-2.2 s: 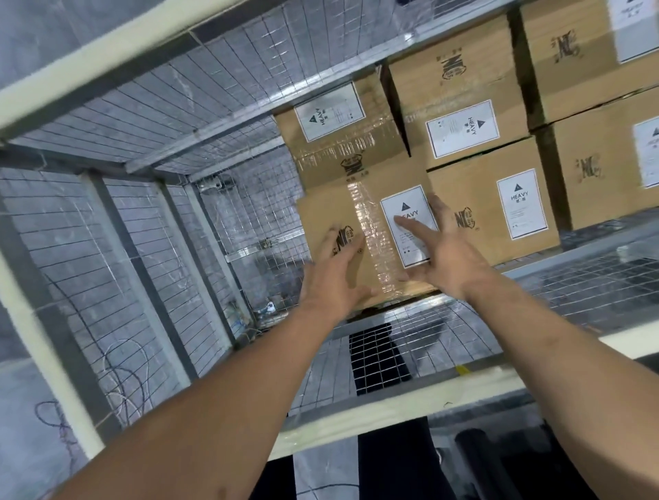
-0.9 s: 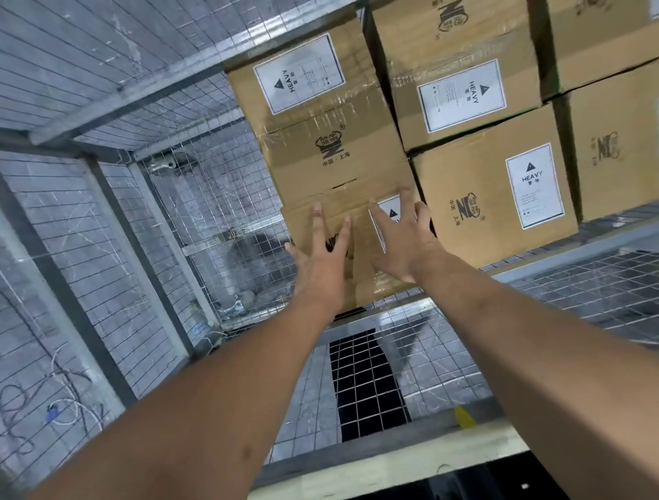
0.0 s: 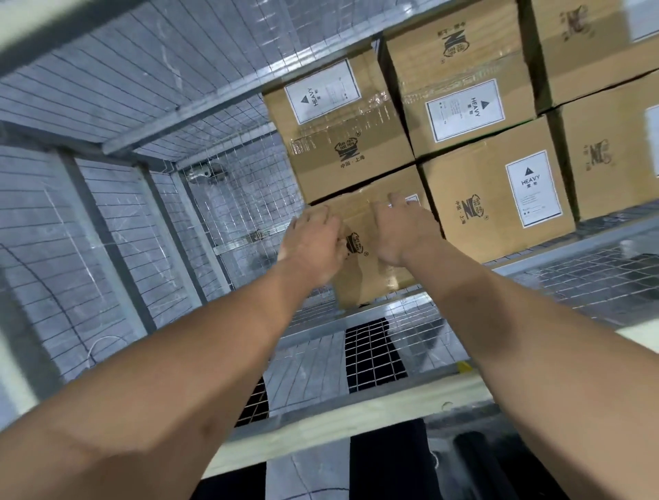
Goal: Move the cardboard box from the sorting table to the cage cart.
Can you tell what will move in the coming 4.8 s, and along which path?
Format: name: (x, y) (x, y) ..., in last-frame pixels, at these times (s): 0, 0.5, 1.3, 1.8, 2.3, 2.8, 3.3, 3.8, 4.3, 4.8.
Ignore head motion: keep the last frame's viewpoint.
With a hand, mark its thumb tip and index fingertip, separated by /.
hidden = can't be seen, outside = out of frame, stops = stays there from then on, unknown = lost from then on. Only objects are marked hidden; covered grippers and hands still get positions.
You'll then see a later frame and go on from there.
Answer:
left hand: (340, 239)/(334, 221) (276, 292)/(288, 227) unknown
right hand: (374, 238)/(378, 208) (267, 325)/(338, 262) unknown

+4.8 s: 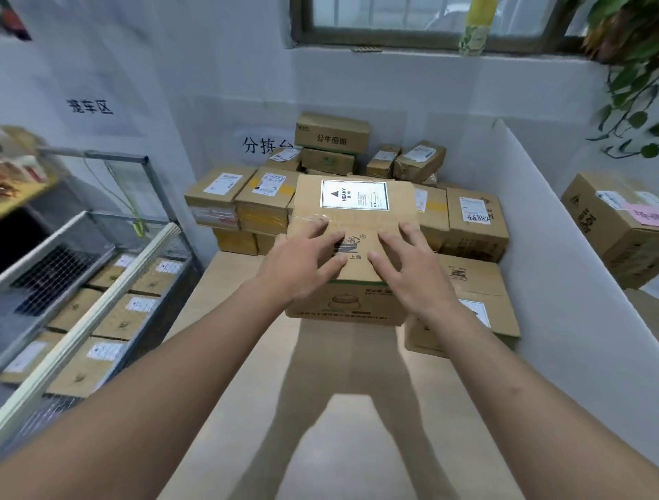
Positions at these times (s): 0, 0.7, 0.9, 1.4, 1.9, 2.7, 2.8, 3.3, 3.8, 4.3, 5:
cardboard box with HEAVY label: (352, 243) (89, 279) (22, 292) outside outside (1, 427) (7, 433) (32, 440) (39, 447) (41, 446) (45, 445)
left hand: (347, 255)/(343, 227) outside outside outside outside outside outside outside outside stops
right hand: (372, 250)/(382, 229) (4, 303)/(39, 267) outside outside outside outside outside outside (14, 416)/outside (20, 417)/outside (16, 414)/outside

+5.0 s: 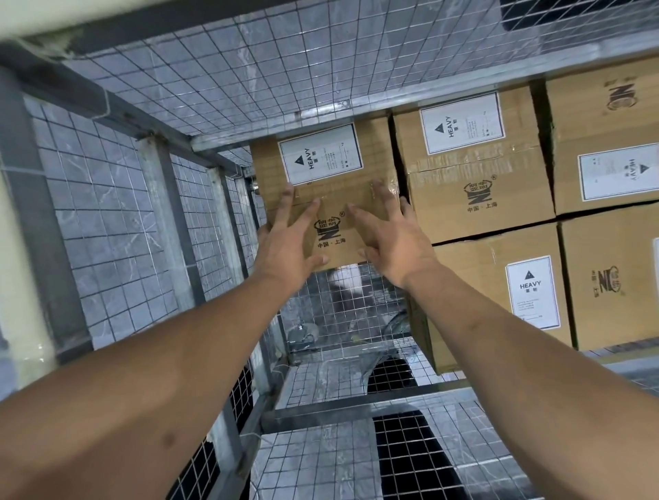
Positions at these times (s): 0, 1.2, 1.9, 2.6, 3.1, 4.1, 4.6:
cardboard box with HEAVY label: (327, 194) (345, 182) stops
left hand: (326, 258)/(316, 196) (328, 282)/(330, 216) unknown
right hand: (365, 249)/(351, 202) (365, 277)/(400, 229) unknown

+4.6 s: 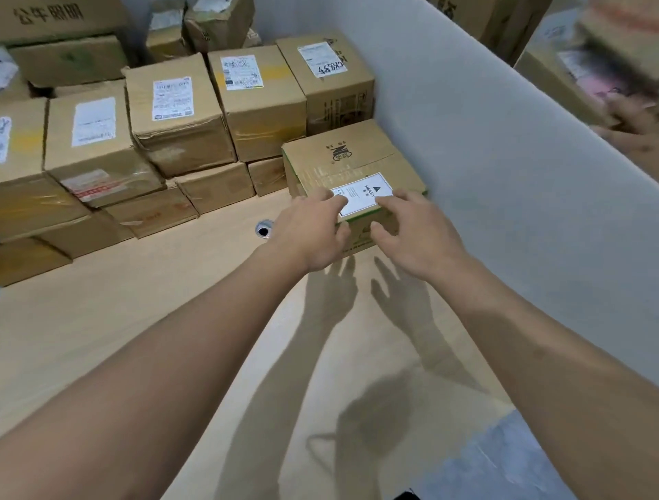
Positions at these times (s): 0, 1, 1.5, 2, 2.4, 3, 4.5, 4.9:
cardboard box with HEAVY label: (352, 180) (342, 210) (304, 218) (138, 301) outside outside outside outside
left hand: (344, 222)/(338, 207) (335, 231)/(327, 210) (306, 242)/(291, 218) (128, 395)/(86, 347) outside unknown
right hand: (374, 220)/(379, 195) (374, 216)/(374, 194) (340, 226)/(334, 203) (181, 340)/(164, 289) outside outside outside outside

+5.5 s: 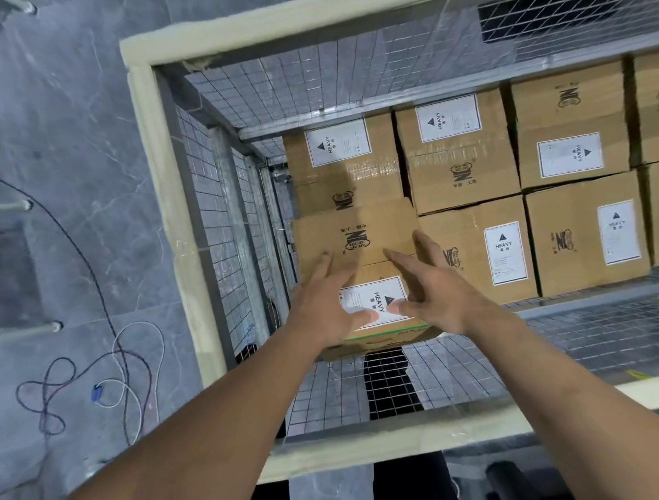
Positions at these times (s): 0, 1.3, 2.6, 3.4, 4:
left hand: (377, 315)/(355, 259) (366, 330)/(352, 255) (359, 301)/(341, 232) (356, 308)/(341, 245) (360, 311)/(346, 248)
right hand: (391, 310)/(389, 248) (394, 314)/(384, 261) (392, 282)/(385, 236) (395, 286)/(406, 277) (393, 293)/(387, 247)

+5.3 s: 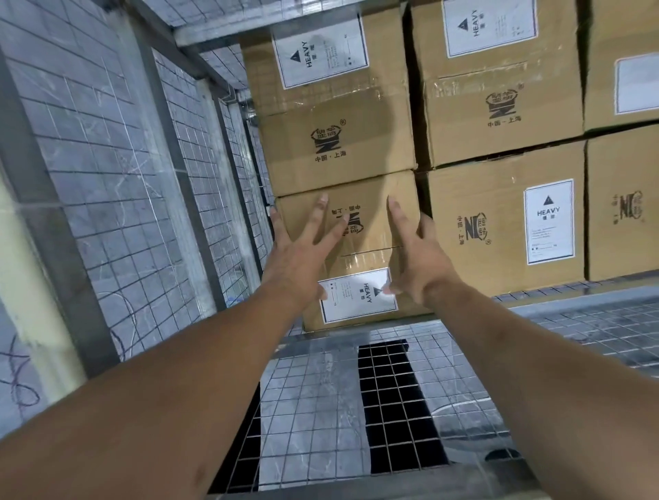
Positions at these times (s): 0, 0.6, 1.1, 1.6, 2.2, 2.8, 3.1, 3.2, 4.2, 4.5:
cardboard box with HEAVY label: (352, 250) (351, 253) (352, 255) (354, 265) (354, 265) (354, 265) (354, 265) (354, 265) (354, 265) hidden
left hand: (319, 292)/(343, 213) (313, 285)/(338, 214) (316, 277)/(332, 213) (328, 276)/(329, 214) (343, 233)/(337, 215) unknown
right hand: (391, 291)/(393, 197) (391, 297)/(390, 203) (387, 297)/(388, 204) (385, 267)/(375, 198) (376, 235)/(394, 206) unknown

